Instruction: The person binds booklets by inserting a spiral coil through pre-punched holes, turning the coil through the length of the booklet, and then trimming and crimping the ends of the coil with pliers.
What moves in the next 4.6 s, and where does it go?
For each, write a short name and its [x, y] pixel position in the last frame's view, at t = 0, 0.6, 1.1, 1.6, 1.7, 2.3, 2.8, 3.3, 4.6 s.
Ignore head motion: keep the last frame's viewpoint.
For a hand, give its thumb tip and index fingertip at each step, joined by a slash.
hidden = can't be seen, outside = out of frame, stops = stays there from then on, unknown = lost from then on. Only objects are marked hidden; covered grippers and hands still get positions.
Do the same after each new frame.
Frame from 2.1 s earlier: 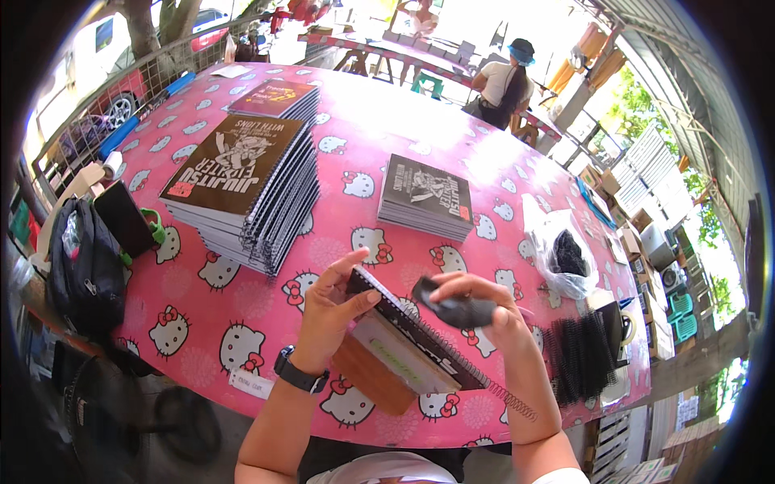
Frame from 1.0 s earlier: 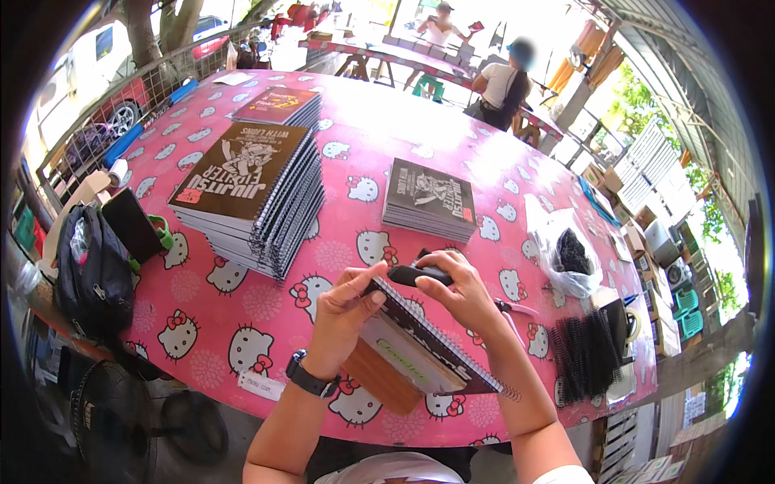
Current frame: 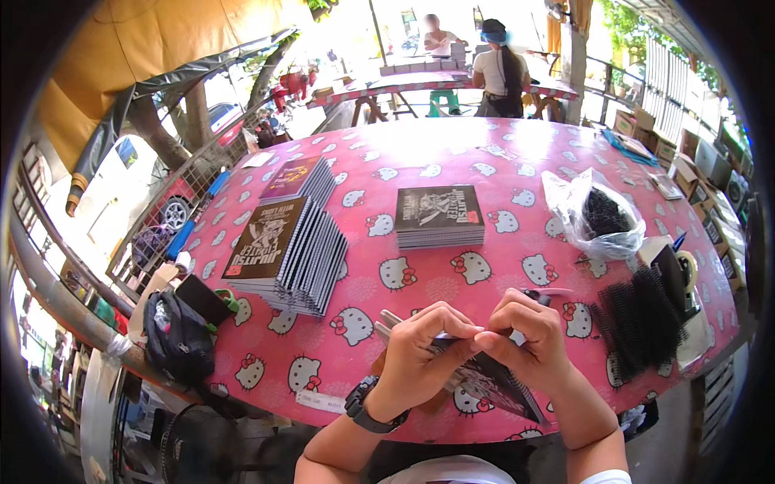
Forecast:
black spiral-bound booklet: [487, 379] [279, 204] [263, 237] [263, 236] [260, 237] [258, 236] [254, 243] [246, 245] [260, 243]
black curved coil-turning tool: [533, 299] [533, 299] [514, 332] [512, 326] [511, 328] [514, 328] [515, 330] [514, 335] [522, 327]
left hand: [479, 343]/[467, 337] [194, 246]/[192, 232] [224, 267]/[221, 258] [239, 275]/[250, 280] [242, 273]/[252, 279] [238, 274]/[252, 277] [228, 278]/[248, 279] [200, 278]/[214, 266] [199, 284]/[223, 267]
right hand: [476, 342]/[489, 332] [559, 292]/[556, 271] [508, 329]/[511, 316] [500, 335]/[508, 319] [500, 337]/[507, 320] [505, 334]/[511, 317] [505, 336]/[510, 317] [508, 334]/[513, 317] [297, 319]/[296, 286]

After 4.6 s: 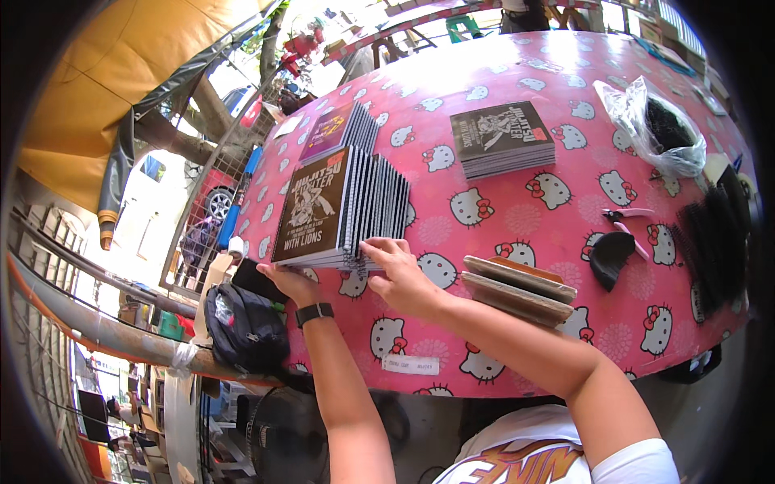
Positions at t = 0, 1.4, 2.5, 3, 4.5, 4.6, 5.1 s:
left hand: [256, 267]/[278, 241] [266, 251]/[278, 235] [392, 277]/[389, 284] [333, 264]/[326, 257] [392, 295]/[369, 277] [420, 293]/[391, 268] [469, 190]/[462, 175]
right hand: [371, 279]/[362, 242] [335, 296]/[332, 238] [557, 383]/[558, 377] [584, 261]/[580, 267] [574, 279]/[575, 270] [577, 276]/[578, 267] [593, 229]/[593, 227]

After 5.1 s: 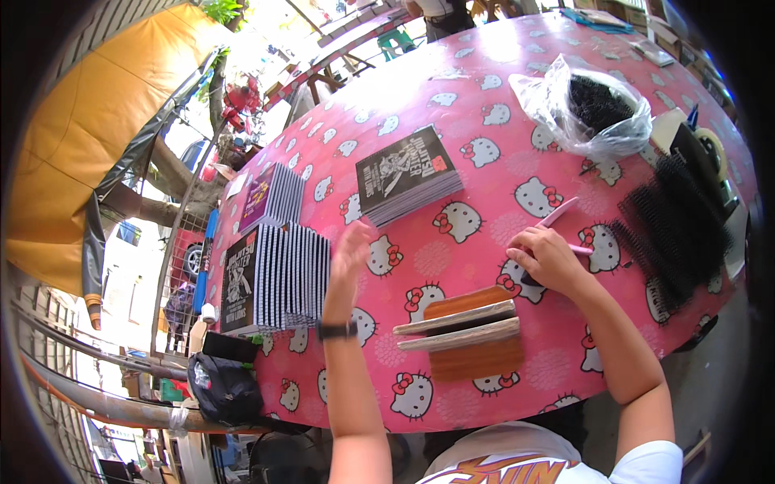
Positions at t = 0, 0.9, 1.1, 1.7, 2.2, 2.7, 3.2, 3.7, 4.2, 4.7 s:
black hole-punched booklet: [404, 168] [417, 210] [416, 210] [469, 275] [473, 294] [451, 331] [445, 329] stops
stack of unbound black booklets: [409, 181] [424, 224] [422, 223] [386, 238] [386, 238] [386, 238] [413, 219] stops
left hand: [362, 250]/[362, 230] [374, 254]/[382, 248] [373, 251]/[377, 246] [351, 261]/[363, 241] [397, 325]/[384, 306] [384, 349]/[383, 333] [380, 258]/[371, 244] [404, 278]/[374, 254] [394, 271]/[375, 256] [379, 276]/[363, 261]
right hand: [508, 253]/[512, 248] [471, 212]/[487, 214] [471, 210]/[483, 211] [569, 282]/[577, 273] [560, 295]/[573, 288] [545, 308]/[530, 302] [465, 206]/[478, 190] [474, 233]/[479, 217] [475, 217]/[482, 223] [460, 251]/[465, 233]

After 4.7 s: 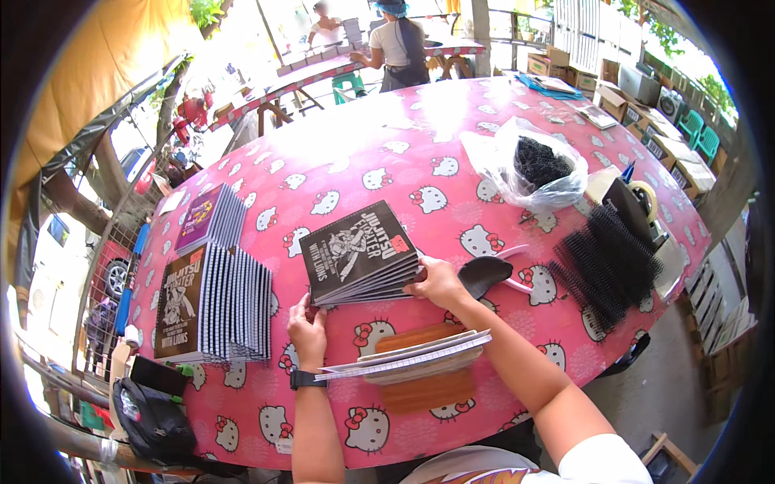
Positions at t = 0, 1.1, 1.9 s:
black hole-punched booklet: [406, 357] [378, 377] [372, 372]
black spiral coil: hidden [554, 269] [477, 375]
left hand: [320, 311]/[306, 295] [298, 357]/[296, 334] [465, 379]/[447, 354]
right hand: [404, 289]/[410, 272] [542, 288]/[544, 285] [487, 380]/[476, 367]

